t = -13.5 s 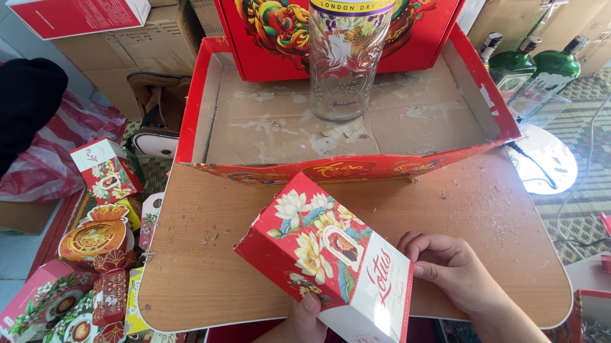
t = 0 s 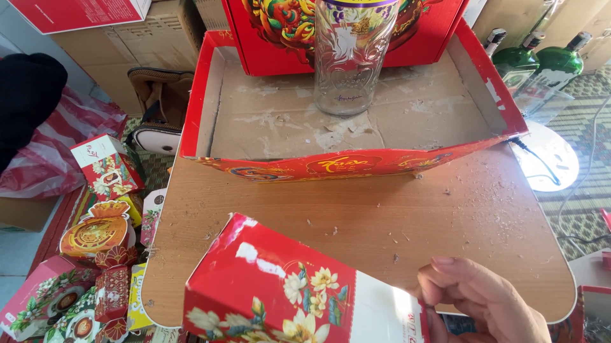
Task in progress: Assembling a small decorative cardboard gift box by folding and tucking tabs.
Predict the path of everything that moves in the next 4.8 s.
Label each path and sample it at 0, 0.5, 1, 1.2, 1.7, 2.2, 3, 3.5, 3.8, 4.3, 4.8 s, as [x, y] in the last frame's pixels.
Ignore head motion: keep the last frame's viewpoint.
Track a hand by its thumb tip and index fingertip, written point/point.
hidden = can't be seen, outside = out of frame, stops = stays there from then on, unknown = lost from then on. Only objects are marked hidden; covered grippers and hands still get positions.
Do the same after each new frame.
red and white Lotus gift box: [305, 291] [329, 287] [331, 235] stops
right hand: [425, 337]/[439, 267] [443, 293]/[474, 241] [410, 267]/[420, 235] [408, 269]/[416, 238] [411, 268]/[418, 225] [407, 270]/[412, 220] [412, 272]/[413, 216] [418, 276]/[408, 223] [407, 278]/[392, 233] [412, 279]/[375, 234] [407, 271]/[366, 236]

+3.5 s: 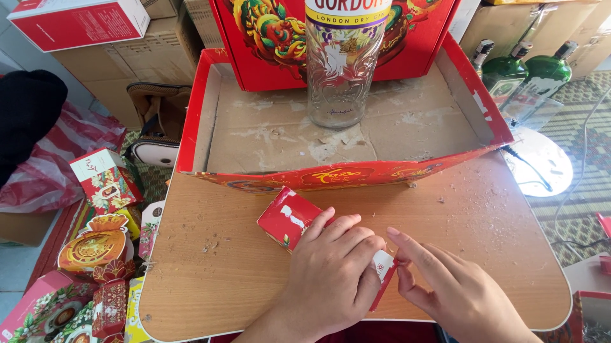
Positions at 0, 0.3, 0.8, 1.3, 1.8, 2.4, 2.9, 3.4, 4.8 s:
red and white Lotus gift box: [327, 247] [327, 246] [326, 246] [326, 247] [325, 246] [328, 245] [328, 246] [328, 245] [357, 238]
left hand: [372, 266]/[380, 245] [373, 265]/[376, 256] [385, 262]/[383, 244] [388, 266]/[384, 247] [385, 264]/[382, 247] [381, 262]/[377, 255] [381, 267]/[384, 247] [394, 289]/[386, 249] [330, 235]/[297, 188]
right hand: [411, 284]/[399, 232] [400, 286]/[384, 242] [404, 287]/[366, 243] [399, 279]/[358, 246] [401, 278]/[356, 247] [419, 271]/[365, 241] [457, 225]/[434, 215] [522, 213]/[544, 200] [400, 252]/[402, 223]

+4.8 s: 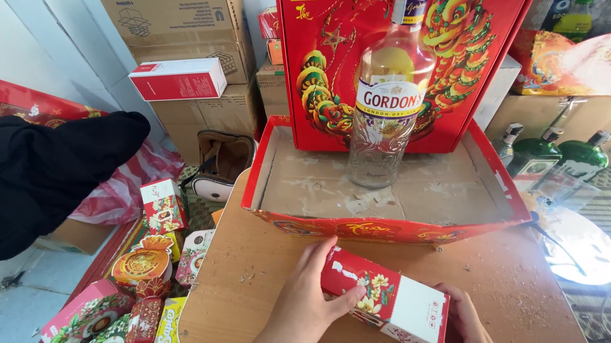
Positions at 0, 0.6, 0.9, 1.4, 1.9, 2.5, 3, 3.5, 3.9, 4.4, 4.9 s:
left hand: [361, 288]/[334, 241] [335, 227]/[336, 223] [339, 224]/[342, 221] [334, 229]/[328, 234] [335, 229]/[326, 234] [334, 222]/[324, 229] [338, 221]/[339, 221] [335, 224]/[342, 223] [341, 225]/[344, 225] [341, 225]/[346, 226] [346, 219]/[341, 217]
right hand: [429, 324]/[431, 292] [440, 310]/[432, 308] [437, 328]/[437, 297] [431, 334]/[434, 297] [429, 337]/[434, 296] [432, 336]/[433, 298] outside/[432, 297] outside/[433, 296] outside/[433, 295] outside/[432, 295] [433, 330]/[431, 297]

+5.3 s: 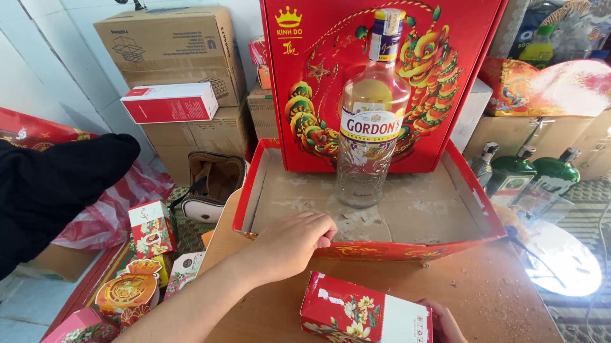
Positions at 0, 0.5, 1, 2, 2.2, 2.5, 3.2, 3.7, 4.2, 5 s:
red and white Lotus gift box: [366, 314] [370, 314] [367, 315] [379, 322] [381, 321] [381, 322] [379, 323] [374, 319] [372, 328] [357, 320]
left hand: [326, 241]/[322, 240] [323, 237]/[328, 238] [328, 210]/[336, 220] [108, 250]/[113, 245] [143, 261]/[137, 288] [207, 283]/[208, 276] [239, 297]/[237, 295] [257, 291]/[259, 284] [320, 342]/[324, 292] outside/[328, 328]
right hand: [419, 311]/[411, 310] [423, 314]/[415, 311] [420, 330]/[416, 307] outside/[427, 308] outside/[429, 309] outside/[431, 309] outside/[429, 310] outside/[418, 308] outside/[415, 313] [426, 341]/[423, 322]

